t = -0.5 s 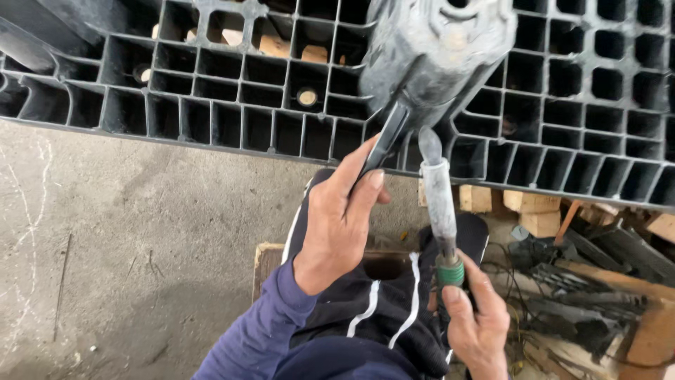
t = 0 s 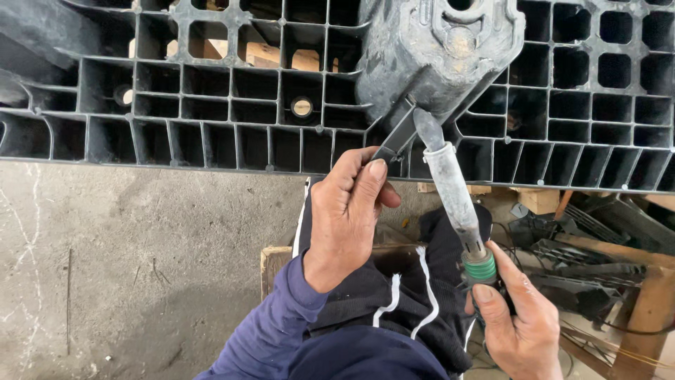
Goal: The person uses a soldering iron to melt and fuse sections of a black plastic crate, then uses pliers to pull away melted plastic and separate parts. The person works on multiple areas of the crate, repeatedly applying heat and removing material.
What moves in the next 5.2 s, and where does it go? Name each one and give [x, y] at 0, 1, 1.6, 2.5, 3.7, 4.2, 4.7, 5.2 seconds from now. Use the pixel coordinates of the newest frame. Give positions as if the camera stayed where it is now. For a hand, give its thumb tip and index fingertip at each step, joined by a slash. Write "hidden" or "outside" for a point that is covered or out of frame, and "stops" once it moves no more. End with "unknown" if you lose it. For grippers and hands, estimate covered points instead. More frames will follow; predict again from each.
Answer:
soldering iron with green handle: [465, 222] [452, 209] [436, 217] [442, 213] [446, 209] [438, 211] [438, 208] [440, 222]
black plastic strip: [393, 141] [394, 119] [395, 124] [391, 111] [393, 110] [389, 112] [394, 110] [395, 114]
left hand: [379, 167]/[391, 157] [386, 137]/[379, 92] [384, 140]/[378, 101] [377, 134]/[370, 94] stops
right hand: [479, 284]/[491, 244] [463, 276]/[482, 236] [437, 278]/[465, 244] [438, 284]/[472, 245] [452, 285]/[470, 244] [438, 281]/[466, 243] [426, 275]/[460, 237] [438, 288]/[462, 248]

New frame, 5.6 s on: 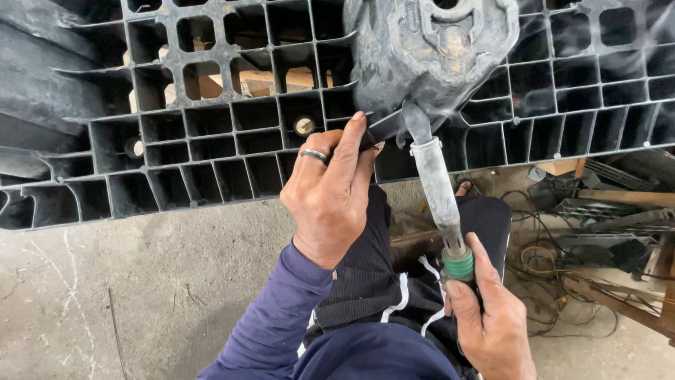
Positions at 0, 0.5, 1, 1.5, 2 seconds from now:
soldering iron with green handle: [445, 213] [446, 212] [448, 219] [452, 214] [458, 211]
right hand: [452, 284]/[472, 242] [457, 281]/[471, 237] [460, 283]/[475, 240] [464, 280]/[479, 236] [467, 277]/[500, 237]

